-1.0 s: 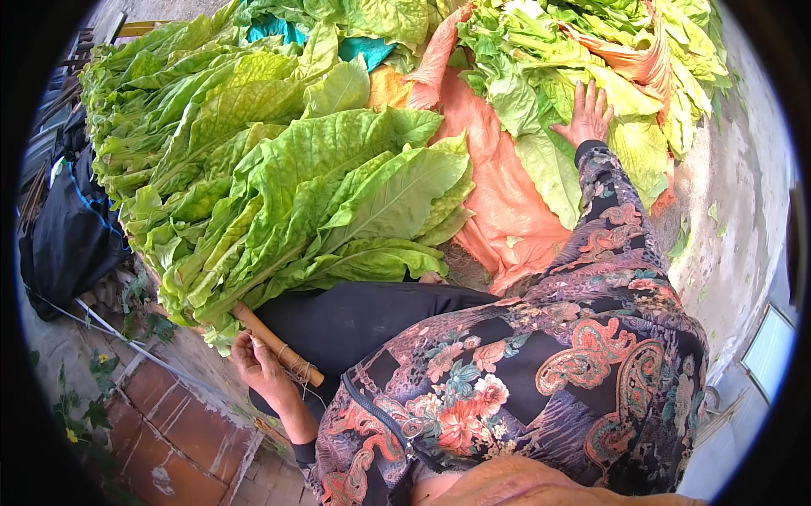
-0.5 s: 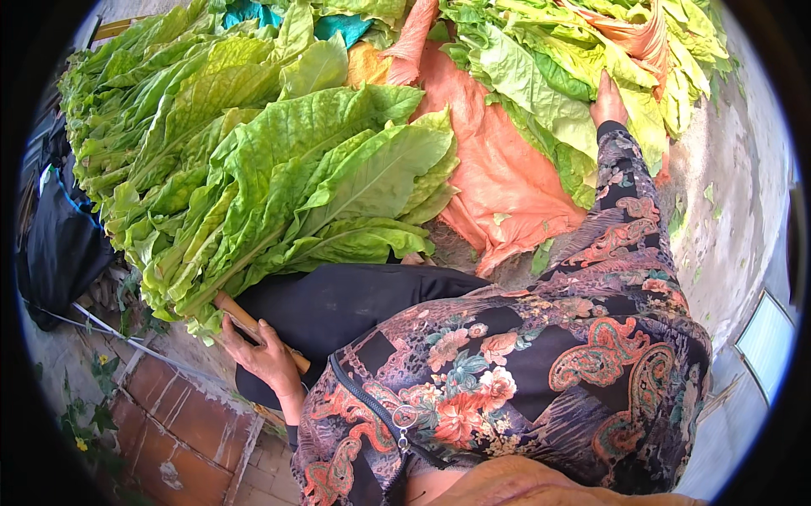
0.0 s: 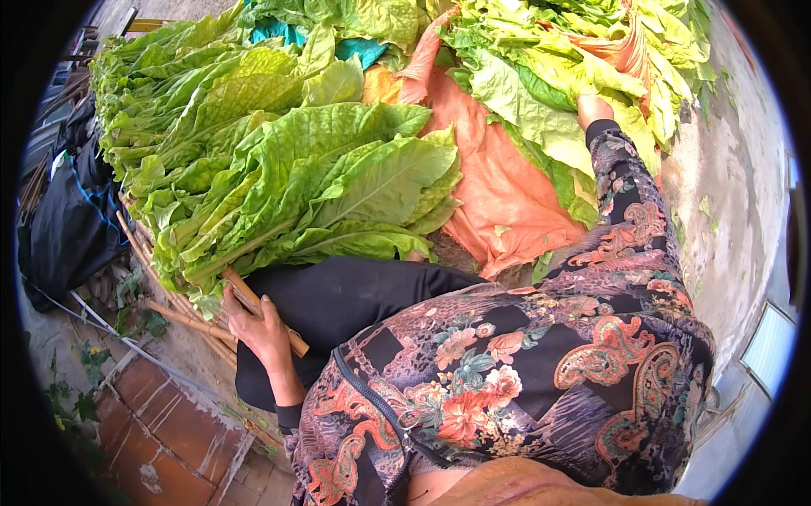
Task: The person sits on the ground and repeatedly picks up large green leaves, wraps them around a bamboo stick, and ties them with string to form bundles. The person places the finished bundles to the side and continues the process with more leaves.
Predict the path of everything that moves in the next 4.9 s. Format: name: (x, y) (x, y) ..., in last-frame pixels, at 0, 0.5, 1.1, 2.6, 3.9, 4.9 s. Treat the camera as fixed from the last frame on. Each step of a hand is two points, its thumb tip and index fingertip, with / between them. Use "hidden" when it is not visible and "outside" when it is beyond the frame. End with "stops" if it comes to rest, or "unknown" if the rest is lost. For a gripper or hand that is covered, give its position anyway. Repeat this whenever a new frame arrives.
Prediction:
bamboo stick with tied leaves: (264, 311) (265, 307) (271, 304) (289, 320) stops
white string: hidden hidden (254, 288) (243, 283) (265, 328) (247, 271)
bunch of yellow-green leaves: (545, 114) (529, 190) (496, 194) (315, 277) (310, 205) (293, 211)
bunch of green leaves: hidden hidden (464, 171) (464, 171) (464, 171) (511, 129)
left hand: (263, 300)/(228, 283) (264, 296)/(233, 280) (265, 291)/(246, 279) (283, 288)/(273, 287) (240, 315)/(246, 309) (263, 278)/(264, 272)
right hand: (583, 108)/(583, 110) (488, 179)/(494, 161) (492, 159)/(499, 150) (303, 257)/(292, 252) (346, 193)/(340, 163) (492, 131)/(493, 122)

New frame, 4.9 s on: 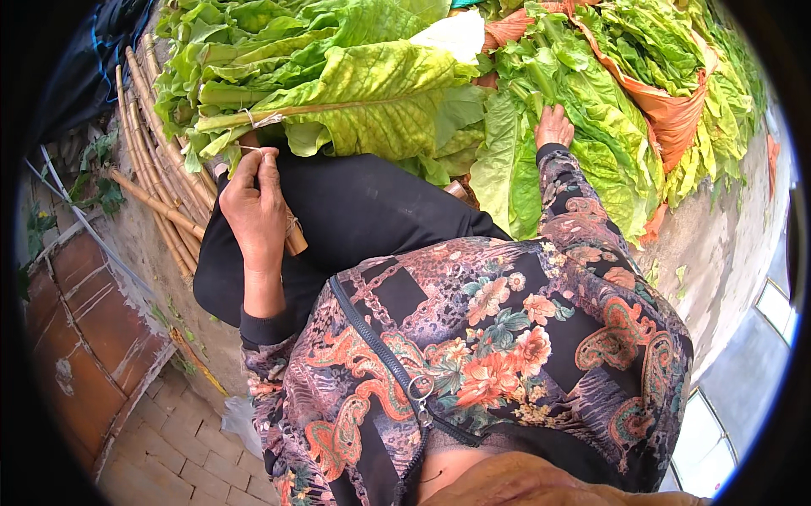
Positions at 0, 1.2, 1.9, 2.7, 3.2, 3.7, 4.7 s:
white string: (253, 142) (269, 133) (237, 214) (228, 228) (263, 147) (258, 148) (252, 155)
bunch of green leaves: (564, 126) (361, 187) (375, 161) (378, 169) (353, 153) (375, 172) (375, 172)
left hand: (270, 157)/(272, 151) (293, 161)/(290, 147) (230, 226)/(235, 219) (211, 167)/(212, 159) (290, 155)/(288, 142) (276, 157)/(273, 146) (274, 160)/(270, 150)
right hand: (542, 121)/(546, 113) (349, 155)/(318, 123) (342, 139)/(337, 130) (310, 162)/(290, 158) (291, 193)/(284, 183) (552, 119)/(560, 106) (557, 95)/(571, 93)

